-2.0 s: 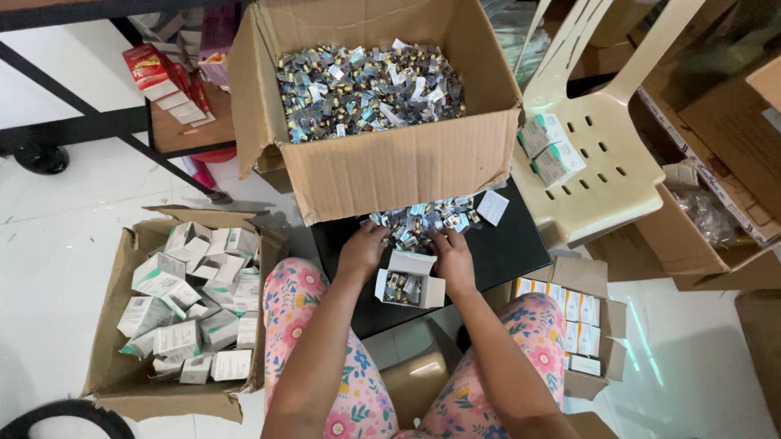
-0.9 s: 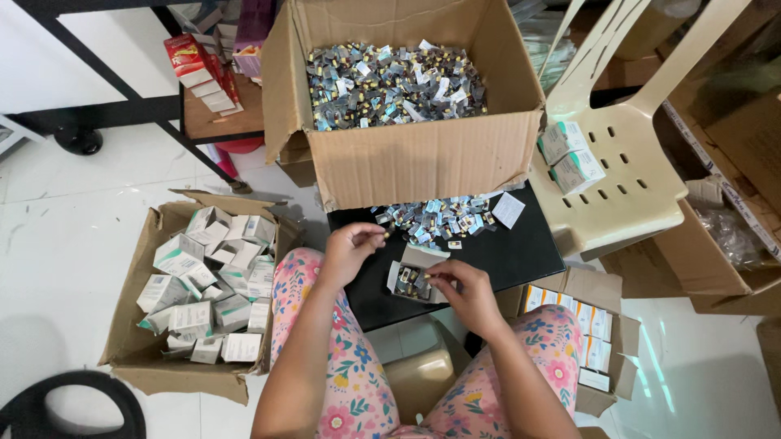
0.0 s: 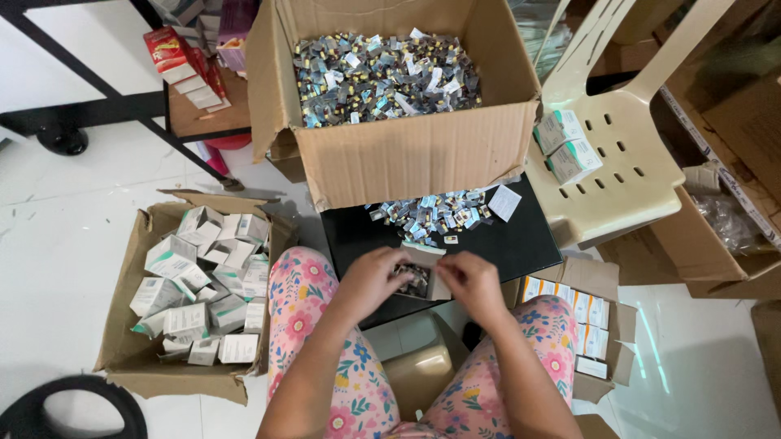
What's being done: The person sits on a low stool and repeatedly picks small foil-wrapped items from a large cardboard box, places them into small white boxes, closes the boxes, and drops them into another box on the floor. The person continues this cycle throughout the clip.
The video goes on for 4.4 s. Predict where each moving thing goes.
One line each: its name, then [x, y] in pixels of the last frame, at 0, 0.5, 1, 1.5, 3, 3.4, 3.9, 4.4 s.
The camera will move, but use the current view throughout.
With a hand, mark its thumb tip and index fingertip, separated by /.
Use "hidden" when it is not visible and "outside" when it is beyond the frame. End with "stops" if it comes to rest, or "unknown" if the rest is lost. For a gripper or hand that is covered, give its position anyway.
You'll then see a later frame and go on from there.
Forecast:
small foil-wrapped capsule: hidden hidden [399, 224] [375, 233] hidden hidden hidden hidden
small foil-wrapped capsule: hidden hidden [447, 230] [423, 273] hidden hidden hidden hidden
small foil-wrapped capsule: hidden hidden hidden hidden [401, 222] [379, 227] [395, 275] [395, 275]
small foil-wrapped capsule: hidden hidden hidden hidden [459, 236] [472, 230] [416, 276] [419, 276]
left hand: [409, 277]/[405, 263] [402, 245]/[410, 223] [400, 227]/[401, 221] [370, 237]/[372, 229] [393, 229]/[398, 220] [377, 239]/[378, 229] [405, 279]/[405, 269] [408, 281]/[404, 273]
right hand: [439, 269]/[442, 264] [448, 249]/[440, 228] [452, 234]/[453, 230] [427, 277]/[425, 270] [461, 238]/[460, 231] [483, 232]/[477, 225] [424, 284]/[429, 275] [428, 275]/[431, 272]

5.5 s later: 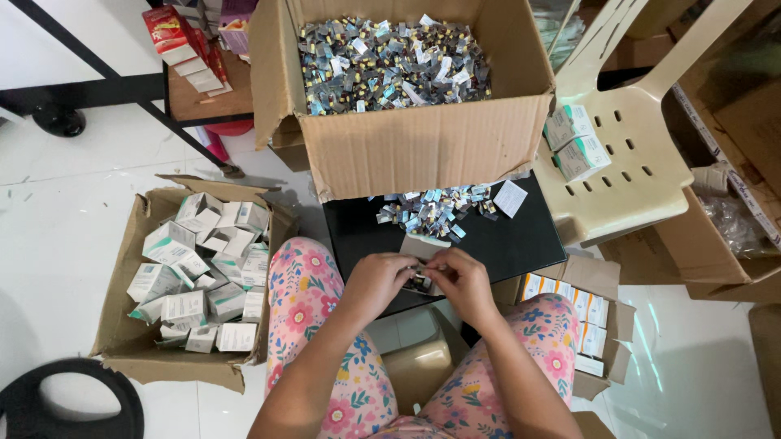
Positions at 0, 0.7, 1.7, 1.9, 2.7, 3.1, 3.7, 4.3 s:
small foil-wrapped capsule: hidden hidden [389, 224] [397, 237] [408, 267] hidden hidden hidden
small foil-wrapped capsule: hidden hidden [459, 223] [469, 234] [423, 265] [416, 265] [416, 275] hidden
left hand: [412, 273]/[415, 264] [399, 233]/[404, 203] [391, 220]/[387, 208] [394, 244]/[392, 235] [400, 274]/[405, 270] [401, 255]/[402, 242] [367, 215]/[365, 208] [388, 212]/[387, 210]
right hand: [428, 272]/[433, 265] [451, 249]/[447, 216] [460, 223]/[459, 214] [472, 238]/[467, 227] [429, 266]/[425, 254] [422, 271]/[419, 261] [414, 280]/[419, 268] [441, 233]/[453, 209]

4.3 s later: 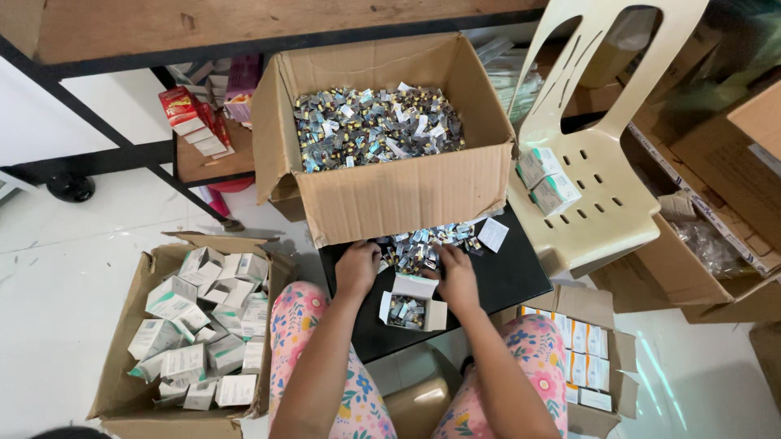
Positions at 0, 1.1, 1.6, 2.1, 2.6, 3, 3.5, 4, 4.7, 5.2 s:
small foil-wrapped capsule: [378, 255] [400, 296] hidden hidden hidden hidden hidden hidden hidden hidden
small foil-wrapped capsule: hidden hidden hidden [366, 252] [393, 287] hidden hidden hidden hidden hidden
small foil-wrapped capsule: hidden hidden hidden hidden [454, 268] [429, 292] hidden hidden hidden hidden
small foil-wrapped capsule: hidden hidden hidden hidden hidden hidden hidden hidden [451, 244] [439, 272]
left hand: [379, 254]/[377, 252] [404, 302]/[401, 295] [364, 264]/[361, 259] [369, 257]/[366, 256] [395, 291]/[393, 285] [369, 264]/[366, 258] [365, 255]/[361, 252] [409, 259]/[413, 234] [391, 239]/[386, 233] [390, 287]/[392, 282]
right hand: [428, 270]/[437, 247] [428, 308]/[427, 289] [438, 272]/[433, 263] [435, 289]/[427, 278] [459, 271]/[453, 262] [433, 297]/[431, 287] [463, 266]/[462, 263] [417, 250]/[421, 229] [442, 245]/[442, 238] [443, 274]/[439, 267]

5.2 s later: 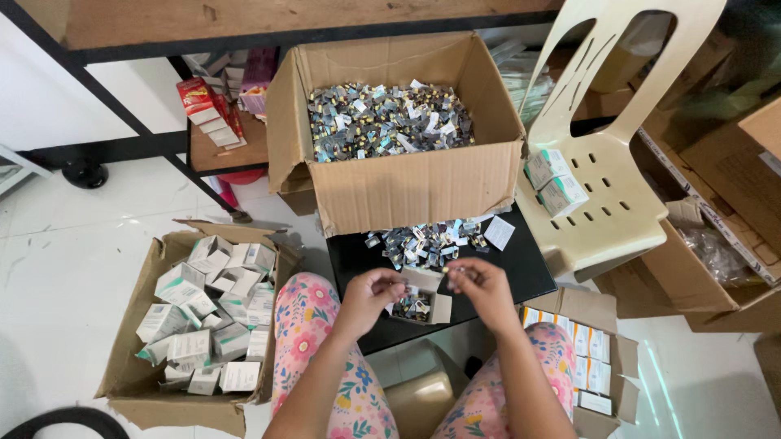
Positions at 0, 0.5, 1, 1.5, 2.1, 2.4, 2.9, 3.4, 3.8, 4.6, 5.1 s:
small foil-wrapped capsule: [402, 288] [406, 298] [405, 296] [407, 297] [411, 299] [411, 306] hidden hidden hidden hidden hidden
small foil-wrapped capsule: [449, 273] [456, 300] [432, 295] [420, 298] [422, 299] [424, 306] hidden hidden hidden hidden hidden
small foil-wrapped capsule: hidden hidden hidden hidden hidden hidden hidden hidden [392, 253] [381, 266] [410, 295]
small foil-wrapped capsule: hidden hidden hidden hidden hidden hidden hidden [440, 247] [445, 267] [424, 297] [428, 298]
left hand: [400, 286]/[401, 281] [407, 300]/[408, 293] [406, 299]/[405, 292] [408, 301]/[405, 294] [412, 304]/[410, 296] [403, 313]/[404, 307] [384, 249]/[389, 243] [399, 262]/[398, 254] [389, 255]/[388, 246] [388, 274]/[384, 264] [410, 300]/[414, 289]
right hand: [453, 275]/[449, 268] [439, 299]/[437, 288] [432, 298]/[432, 288] [426, 306]/[427, 296] [436, 299]/[429, 292] [434, 302]/[423, 293] [464, 256]/[461, 247] [440, 248]/[444, 241] [444, 274]/[447, 264] [420, 301]/[421, 289] [432, 303]/[434, 289]

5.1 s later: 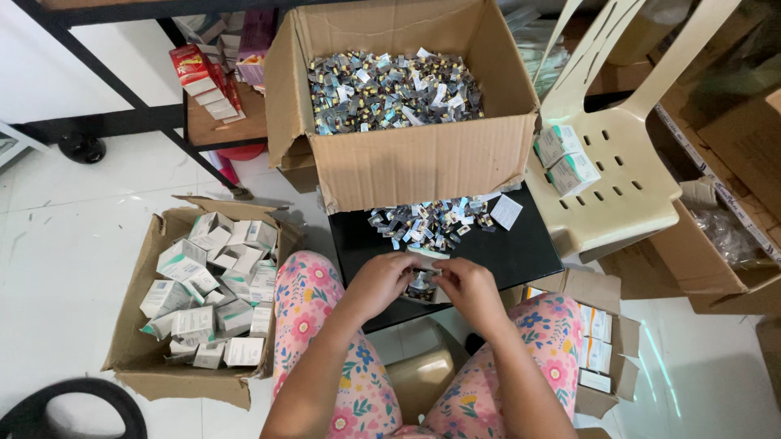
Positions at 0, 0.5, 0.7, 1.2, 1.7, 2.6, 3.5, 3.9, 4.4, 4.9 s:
small foil-wrapped capsule: hidden hidden hidden [394, 234] [405, 257] hidden hidden hidden hidden hidden
small foil-wrapped capsule: hidden hidden hidden [456, 234] [428, 270] hidden hidden hidden hidden hidden
small foil-wrapped capsule: hidden hidden hidden hidden hidden hidden [400, 251] [412, 277] hidden hidden
small foil-wrapped capsule: hidden hidden hidden hidden hidden hidden [457, 247] [440, 266] hidden hidden
left hand: [412, 277]/[416, 266] [386, 235]/[387, 224] [397, 251]/[402, 233] [394, 233]/[396, 227] [403, 255]/[404, 246] [391, 241]/[388, 229] [397, 256]/[395, 249] [410, 282]/[410, 276] [386, 243]/[385, 236] [415, 245]/[419, 230]
right hand: [434, 280]/[437, 266] [458, 240]/[458, 230] [436, 245]/[437, 231] [453, 233]/[455, 229] [432, 274]/[434, 265] [435, 256]/[438, 237] [458, 257]/[459, 247] [440, 277]/[442, 263] [480, 240]/[480, 234] [436, 251]/[438, 244]

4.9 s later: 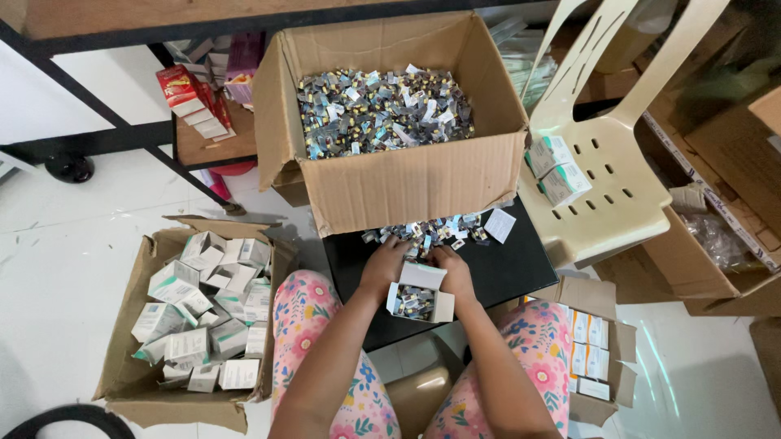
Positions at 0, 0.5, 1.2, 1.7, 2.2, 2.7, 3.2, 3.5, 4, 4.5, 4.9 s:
small foil-wrapped capsule: hidden [438, 260] [435, 282] hidden hidden hidden hidden hidden hidden hidden hidden
small foil-wrapped capsule: hidden hidden [402, 246] [400, 264] [412, 295] hidden hidden hidden hidden hidden hidden
small foil-wrapped capsule: hidden hidden hidden hidden hidden hidden hidden hidden [396, 275] [404, 295] hidden
small foil-wrapped capsule: hidden hidden hidden hidden hidden hidden hidden hidden [436, 273] [423, 296] hidden
left hand: [408, 261]/[411, 245] [404, 261]/[411, 251] [402, 260]/[408, 253] [399, 264]/[400, 260] [408, 299]/[410, 291] [367, 249]/[368, 238] [387, 257]/[393, 246] [391, 252]/[393, 248] [397, 285]/[396, 274] [402, 302]/[404, 289] [388, 252]/[384, 230]
right hand: [429, 266]/[430, 259] [444, 263]/[446, 257] [438, 283]/[439, 279] [422, 260]/[423, 250] [414, 264]/[415, 249] [456, 243]/[463, 234] [461, 246]/[462, 236] [447, 247]/[444, 242] [441, 279]/[438, 273] [434, 302]/[429, 292] [439, 249]/[443, 230]

